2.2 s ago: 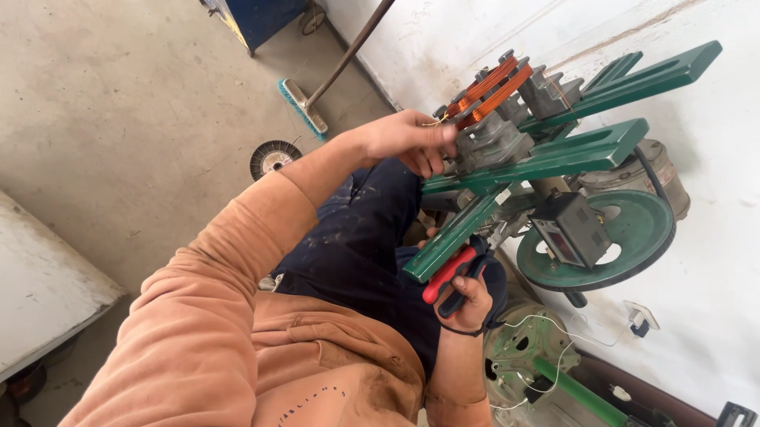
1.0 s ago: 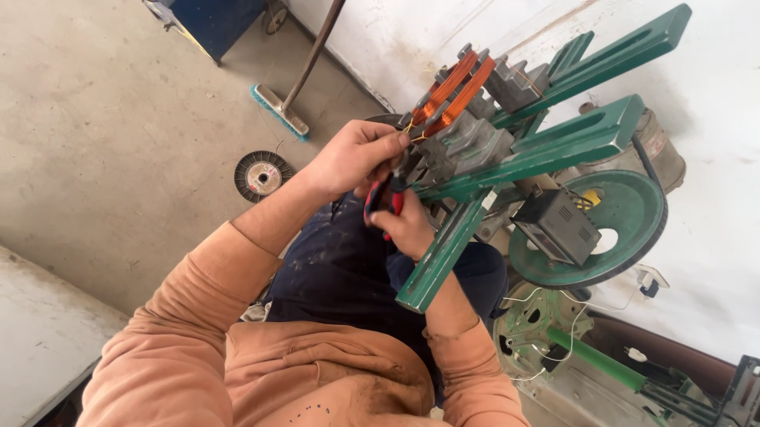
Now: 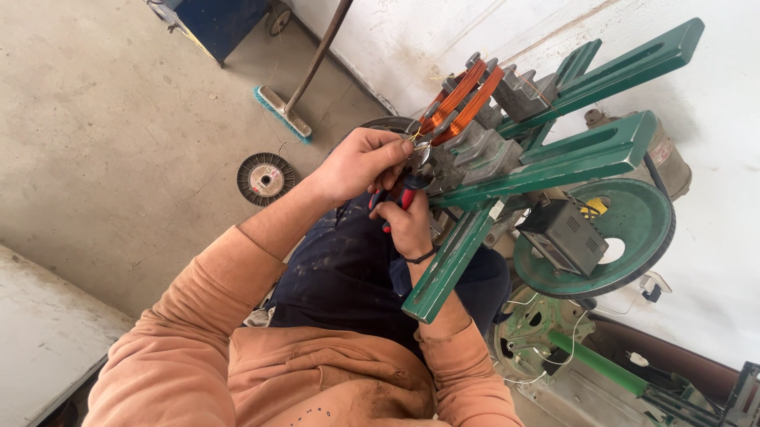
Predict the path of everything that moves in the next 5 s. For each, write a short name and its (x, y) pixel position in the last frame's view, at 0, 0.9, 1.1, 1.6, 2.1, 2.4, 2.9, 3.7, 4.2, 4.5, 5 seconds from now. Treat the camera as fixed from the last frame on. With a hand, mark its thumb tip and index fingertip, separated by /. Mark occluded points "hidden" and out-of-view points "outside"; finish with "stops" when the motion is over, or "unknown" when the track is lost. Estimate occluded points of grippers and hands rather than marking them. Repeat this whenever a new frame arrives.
red and black cutting pliers: (406, 184) (400, 179) (401, 176) (397, 188) (464, 295) (487, 324) (476, 310) (480, 307) (485, 307) (484, 307) (491, 307)
green winding frame with stepped forms and copper coils: (513, 154) (513, 154) (513, 154) (513, 154) (513, 154) (513, 154) (513, 164) (513, 145) (514, 145) (514, 145) (510, 135)
yellow tie wire ends: (414, 138) (404, 141) (405, 140) (400, 149) hidden hidden hidden hidden hidden hidden hidden
left hand: (407, 144)/(401, 171) (395, 137)/(387, 165) (396, 137)/(388, 167) (389, 143)/(382, 169) (470, 225)/(464, 212) (496, 220)/(504, 189) (446, 282)/(445, 217) (411, 96)/(416, 89) (419, 150)/(425, 138) (412, 83)/(401, 41) (449, 145)/(444, 106)
right hand: (380, 204)/(379, 187) (380, 202)/(371, 174) (379, 199)/(373, 176) (383, 216)/(373, 190) (452, 328)/(443, 291) (472, 347)/(471, 311) (467, 332)/(459, 297) (475, 321)/(463, 297) (482, 315)/(468, 297) (482, 313)/(466, 296) (488, 314)/(473, 296)

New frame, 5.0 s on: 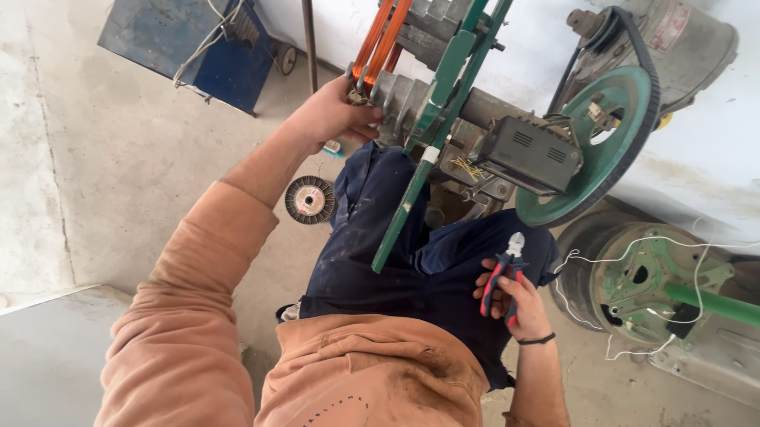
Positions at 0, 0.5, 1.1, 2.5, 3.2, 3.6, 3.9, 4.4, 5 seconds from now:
red and black cutting pliers: (507, 270) (417, 235) (384, 158) (385, 154) (377, 148) (370, 151) (368, 141) stops
green winding frame with stepped forms and copper coils: (439, 85) (444, 91) (462, 92) stops
yellow tie wire ends: (359, 101) (353, 105) (356, 102) (353, 106) (345, 103) (340, 103) (335, 101) stops
left hand: (379, 115)/(372, 82) (349, 110)/(355, 109) (353, 105)/(359, 130) (362, 122)/(358, 139) (350, 114)/(354, 140) (341, 107)/(340, 135) (335, 104)/(335, 131) stops
right hand: (503, 278)/(488, 263) (408, 247)/(403, 236) (374, 186)/(368, 168) (370, 176)/(370, 155) (366, 175)/(361, 157) (364, 179)/(352, 162) (359, 169)/(350, 152) stops

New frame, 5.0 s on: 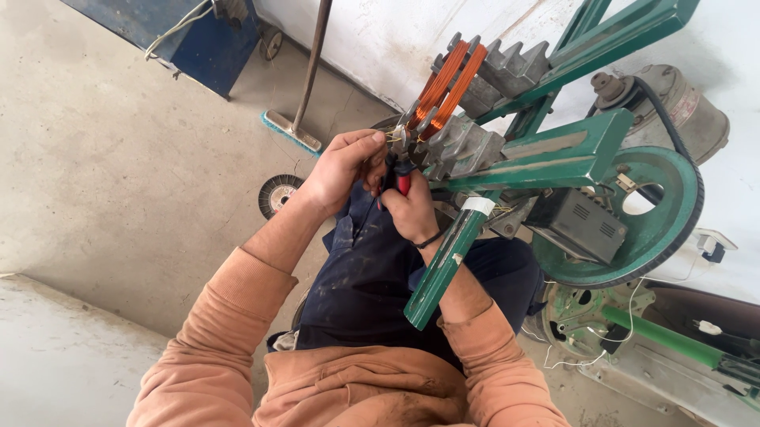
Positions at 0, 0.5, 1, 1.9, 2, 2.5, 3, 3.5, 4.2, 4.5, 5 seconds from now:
red and black cutting pliers: (398, 166) (449, 269) (533, 336) hidden hidden hidden hidden hidden hidden hidden hidden
green winding frame with stepped forms and copper coils: (513, 133) (513, 133) (513, 133) (502, 153) (500, 152) (518, 167) (489, 142) (486, 110) stops
yellow tie wire ends: (391, 136) (442, 204) hidden hidden hidden hidden hidden hidden hidden hidden hidden
thin copper wire strand: hidden hidden hidden hidden hidden hidden hidden (395, 230) (428, 164) (403, 183) (401, 157)
left hand: (379, 133)/(373, 160) (433, 214)/(425, 212) (517, 222)/(517, 209) (448, 237)/(437, 185) (441, 235)/(428, 194) (426, 277)/(434, 269) (412, 167)/(417, 165) (386, 223)/(397, 212) (402, 185)/(418, 178) (408, 161)/(421, 150) (406, 136)/(416, 123)
right hand: (386, 191)/(377, 180) (453, 298)/(428, 271) (523, 355)/(516, 321) (565, 231)/(574, 224) (534, 260)/(539, 252) (450, 219)/(438, 219) (429, 211)/(420, 209) (383, 268)/(383, 262) (433, 167)/(442, 155) (403, 219)/(402, 200) (394, 188)/(402, 168)

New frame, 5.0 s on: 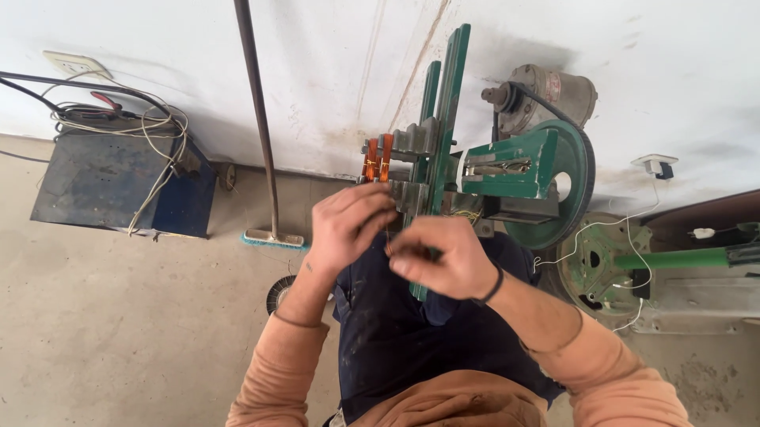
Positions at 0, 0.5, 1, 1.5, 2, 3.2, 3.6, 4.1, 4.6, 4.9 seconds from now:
green winding frame with stepped forms and copper coils: (432, 168) (432, 168) (432, 168) (432, 168) (432, 168) (437, 177) (441, 179) (439, 183) (436, 196) (426, 193)
thin copper wire strand: (388, 235) (383, 214) (381, 189) (365, 170) (356, 170) hidden hidden hidden hidden (359, 203)
left hand: (386, 216)/(388, 204) (380, 200)/(386, 190) (374, 181)/(378, 167) (367, 176)/(347, 130) (368, 180)/(364, 147) (379, 167)/(379, 159) (377, 163)/(383, 151) (351, 185)/(372, 178) (377, 213)/(365, 181) (347, 220)/(346, 201)
right hand: (394, 263)/(392, 244) (387, 224)/(392, 217) (388, 197)/(393, 186) (381, 185)/(377, 164) (373, 177)/(377, 172) (430, 213)/(432, 194) (434, 222)/(436, 217) (458, 256)/(446, 235) (415, 287)/(424, 239) (411, 282)/(414, 240)

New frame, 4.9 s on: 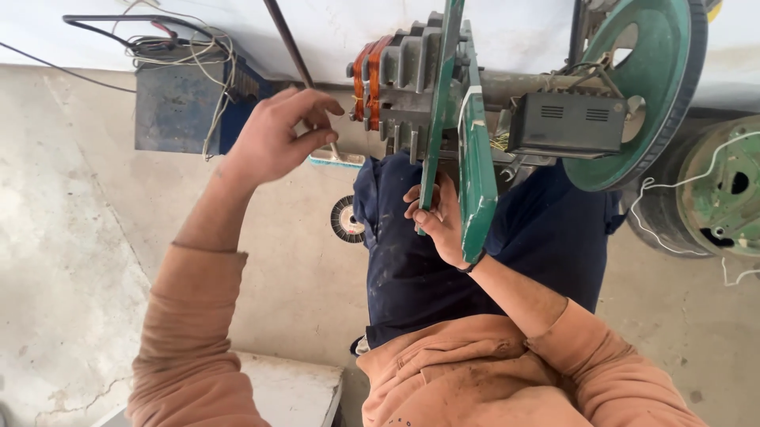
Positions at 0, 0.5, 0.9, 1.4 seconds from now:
green winding frame with stepped forms and copper coils: (439, 104) (435, 88) (440, 92) (425, 88)
thin copper wire strand: (346, 115) (322, 164) (327, 182) (302, 81)
left hand: (333, 136)/(331, 113) (305, 212)/(311, 204) (307, 214)/(311, 208) (254, 44)/(250, 34)
right hand: (417, 211)/(429, 165) (410, 207)/(417, 169) (407, 208)/(415, 164) (412, 208)/(411, 160)

